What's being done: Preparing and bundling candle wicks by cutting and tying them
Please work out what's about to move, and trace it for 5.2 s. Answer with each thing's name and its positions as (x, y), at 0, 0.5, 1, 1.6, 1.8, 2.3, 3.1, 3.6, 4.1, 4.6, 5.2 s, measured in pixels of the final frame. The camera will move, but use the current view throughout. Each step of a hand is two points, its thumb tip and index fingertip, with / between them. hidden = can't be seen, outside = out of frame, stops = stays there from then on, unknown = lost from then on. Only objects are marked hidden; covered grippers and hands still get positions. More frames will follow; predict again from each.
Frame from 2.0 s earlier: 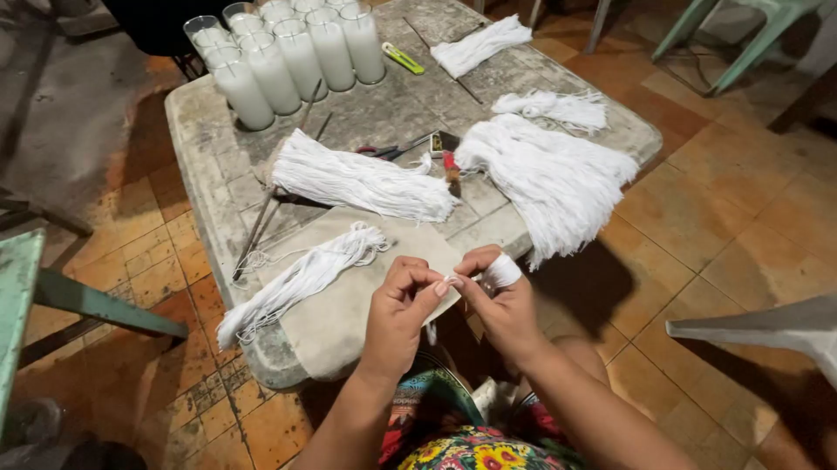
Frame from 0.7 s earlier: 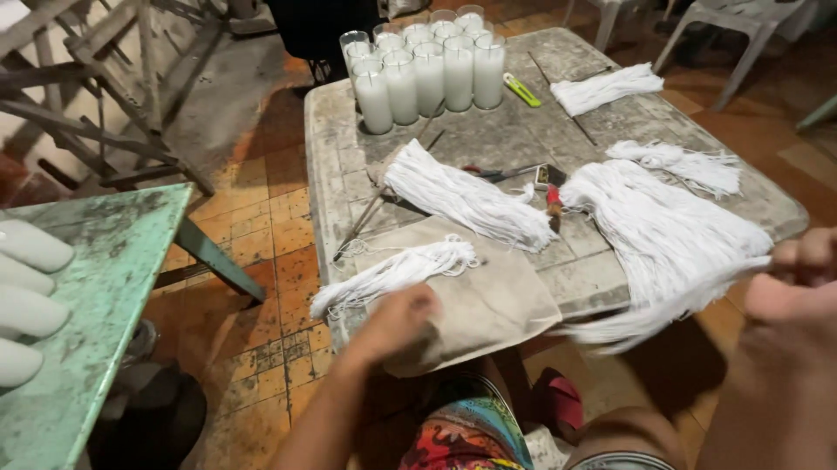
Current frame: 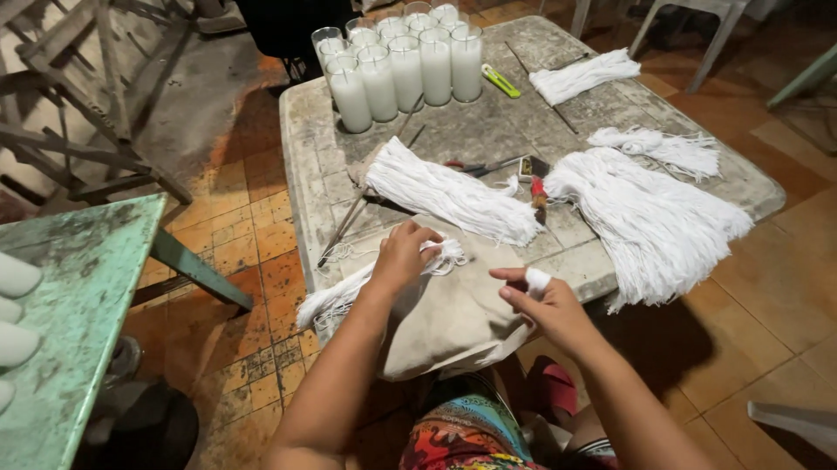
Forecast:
looped bunch of knotted white wicks: (538, 282) (503, 276) (528, 319) (669, 343) (643, 332) (603, 344) (602, 339) (633, 323) (545, 290) (510, 337) (521, 282)
thin white wick strands: hidden (476, 275) (492, 276) (558, 280) (551, 293) (512, 298) (503, 308) (513, 293) (494, 286) (494, 296) (487, 287)
left hand: (438, 250)/(437, 242) (470, 274)/(471, 269) (470, 284)/(474, 269) (432, 272)/(436, 253) (504, 296)/(504, 269) (414, 300)/(414, 304) (406, 312)/(404, 314) (390, 317)/(387, 311) (498, 296)/(496, 277) (499, 293)/(499, 285) (483, 288)/(483, 286)
right hand: (502, 294)/(497, 273) (465, 286)/(469, 258) (516, 277)/(516, 283) (660, 292)/(659, 294) (603, 322)/(600, 318) (612, 282)/(608, 283) (607, 275)/(615, 279) (641, 261)/(641, 261) (498, 287)/(499, 280) (490, 294)/(486, 290) (488, 278)/(485, 277)

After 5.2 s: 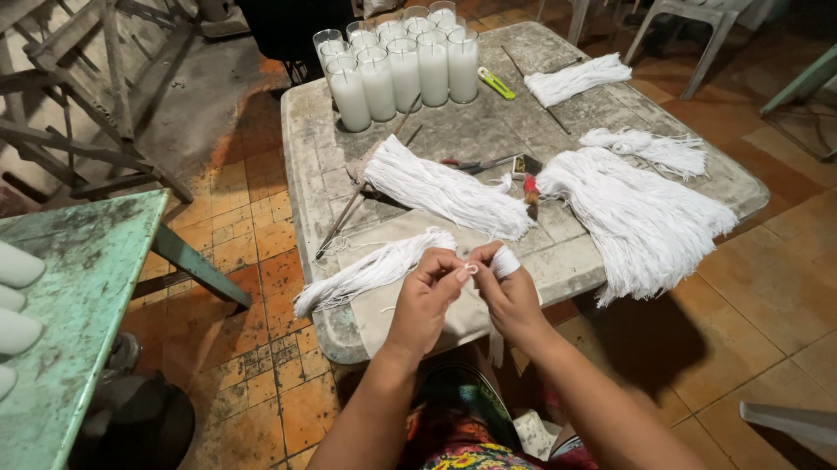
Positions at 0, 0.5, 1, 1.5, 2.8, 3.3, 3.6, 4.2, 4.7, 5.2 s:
looped bunch of knotted white wicks: (504, 266) (489, 286) (491, 275) (595, 194) (488, 236) (487, 238) (508, 261) (556, 268) stops
thin white wick strands: hidden hidden hidden hidden (450, 245) (459, 249) (469, 248) (463, 272) (463, 274) (471, 271)
left hand: (467, 271)/(468, 270) (454, 264)/(453, 258) (480, 286)/(479, 284) (394, 266)/(397, 268) (439, 242)/(446, 252) (456, 246)/(458, 251) (430, 268)/(425, 275) (367, 303)/(368, 300) (384, 308)/(377, 309) (406, 319)/(397, 318)
right hand: (472, 262)/(471, 262) (486, 246)/(481, 262) (492, 244)/(482, 226) (652, 99)/(658, 74) (455, 238)/(459, 244) (462, 242)/(464, 255) (508, 207)/(502, 227) (565, 213)/(560, 219) (554, 214)/(551, 216) (554, 211)/(556, 207)

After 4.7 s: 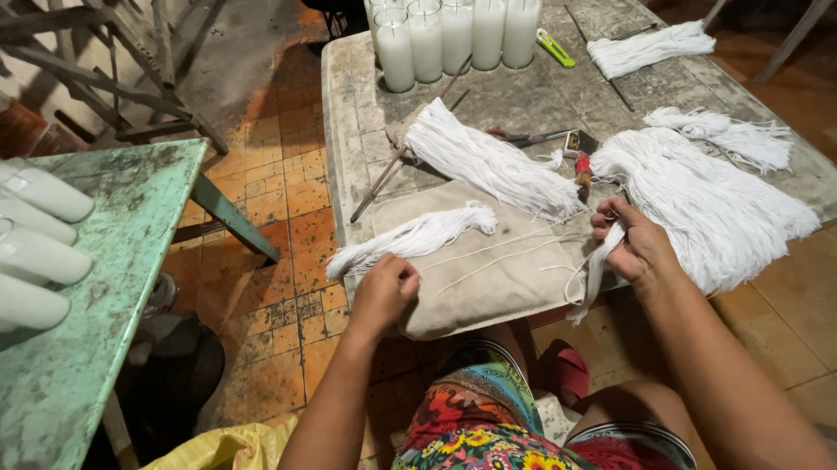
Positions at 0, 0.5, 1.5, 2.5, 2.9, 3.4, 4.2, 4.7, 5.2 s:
looped bunch of knotted white wicks: (602, 255) (606, 253) (638, 250) (452, 167) (560, 184) (570, 213) (545, 266) (511, 257) (534, 253)
thin white wick strands: (504, 252) (513, 250) (524, 223) hidden hidden hidden (532, 212) (506, 221) (515, 223)
left hand: (418, 279)/(411, 279) (439, 292)/(430, 290) (404, 271)/(403, 272) (389, 272)/(384, 271) (388, 271)/(384, 273) (416, 245)/(427, 217) (529, 216)/(526, 209) (503, 213)/(499, 209) (517, 224)/(514, 222)
right hand: (611, 197)/(608, 200) (615, 195)/(619, 191) (641, 163)/(663, 154) (444, 72)/(471, 30) (529, 150)/(546, 111) (540, 219)/(547, 172) (544, 211)/(541, 204) (511, 220)/(510, 221) (515, 221)/(520, 216)

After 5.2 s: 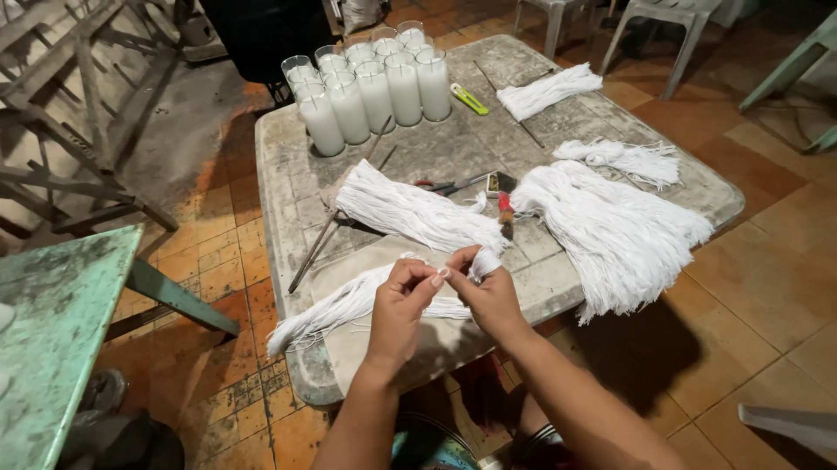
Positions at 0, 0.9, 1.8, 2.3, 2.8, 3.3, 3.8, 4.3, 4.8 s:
looped bunch of knotted white wicks: (468, 298) (454, 303) (653, 175) (512, 286) (506, 284) (524, 285) (654, 202) (500, 285) (540, 281)
thin white wick strands: hidden hidden hidden hidden hidden hidden hidden (464, 295) (431, 312)
left hand: (442, 274)/(441, 273) (435, 275)/(433, 272) (390, 296)/(390, 295) (398, 284)/(398, 279) (399, 286)/(398, 282) (395, 287)/(398, 272) (388, 294)/(398, 270) (468, 297)/(472, 280) (340, 337)/(336, 338)
right hand: (445, 269)/(449, 264) (433, 317)/(425, 309) (617, 159)/(616, 132) (424, 271)/(423, 264) (409, 274)/(412, 269) (438, 254)/(437, 253) (659, 127)/(662, 138) (467, 288)/(467, 289) (513, 267)/(513, 266)

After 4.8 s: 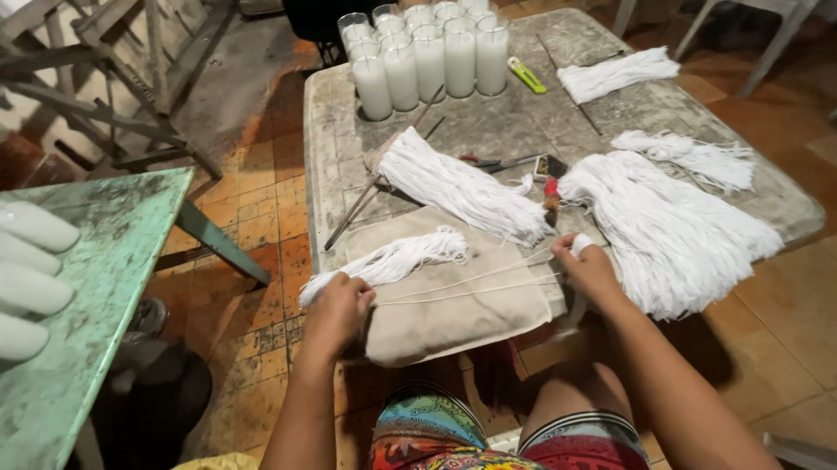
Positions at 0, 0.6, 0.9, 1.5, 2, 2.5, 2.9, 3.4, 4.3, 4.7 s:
looped bunch of knotted white wicks: (579, 268) (581, 294) (582, 293) (582, 294) (596, 290) (522, 277) (531, 276) (483, 325) (513, 282) (483, 317)
thin white wick strands: (464, 283) (471, 283) (468, 281) (468, 288) (476, 272) (461, 307) (469, 279) (464, 299) (469, 271) (472, 279)
left hand: (374, 294)/(370, 295) (380, 300)/(378, 298) (363, 296)/(359, 294) (360, 304)/(360, 305) (358, 304)/(355, 304) (434, 285)/(445, 266) (475, 284)/(477, 278) (482, 284)/(483, 279) (468, 275)/(466, 270) (473, 276)/(471, 272)
right hand: (554, 250)/(553, 249) (559, 240)/(558, 240) (563, 237)/(562, 236) (565, 235)/(571, 238) (597, 232)/(599, 218) (477, 286)/(487, 244) (474, 279)/(495, 231) (470, 289)/(465, 284) (475, 270)/(476, 272) (469, 288)/(456, 274)

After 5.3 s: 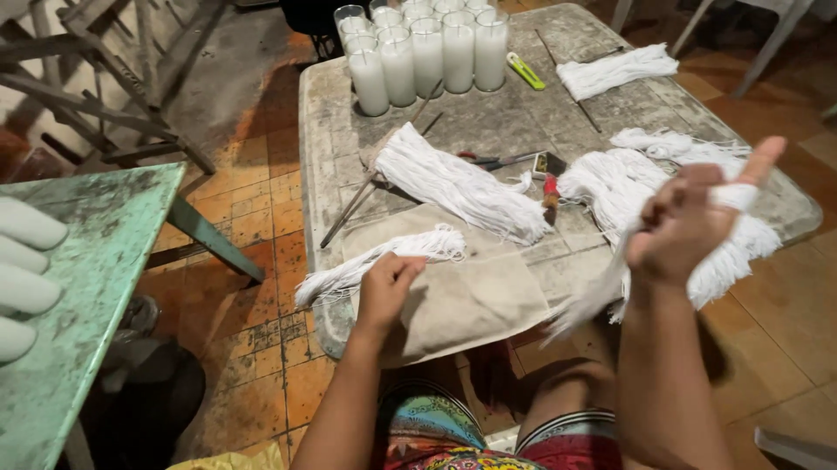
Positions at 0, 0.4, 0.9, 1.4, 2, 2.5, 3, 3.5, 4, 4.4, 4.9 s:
looped bunch of knotted white wicks: (625, 258) (543, 276) (571, 242) (555, 229) (567, 270) (571, 284) (570, 288) (592, 253) (500, 252) (519, 247) (477, 260)
thin white wick strands: hidden (441, 259) (490, 267) (494, 254) (474, 269) (469, 269) (477, 268) (464, 241) (463, 249) (461, 253) (443, 239)
left hand: (422, 264)/(426, 260) (427, 260)/(428, 251) (428, 263)/(426, 248) (459, 262)/(457, 240) (397, 292)/(392, 302) (362, 293)/(361, 289) (383, 311)/(379, 310) (354, 290)/(352, 290) (458, 249)/(463, 230) (462, 252)/(462, 250) (445, 229)/(445, 229)
right hand: (685, 162)/(756, 142) (456, 268)/(457, 253) (572, 189)/(567, 184) (531, 254)/(525, 254) (551, 229)/(553, 232) (572, 222)/(572, 224) (572, 223)/(572, 224) (599, 181)/(614, 168) (456, 256)/(464, 219) (469, 248)/(484, 211) (447, 237)/(451, 240)

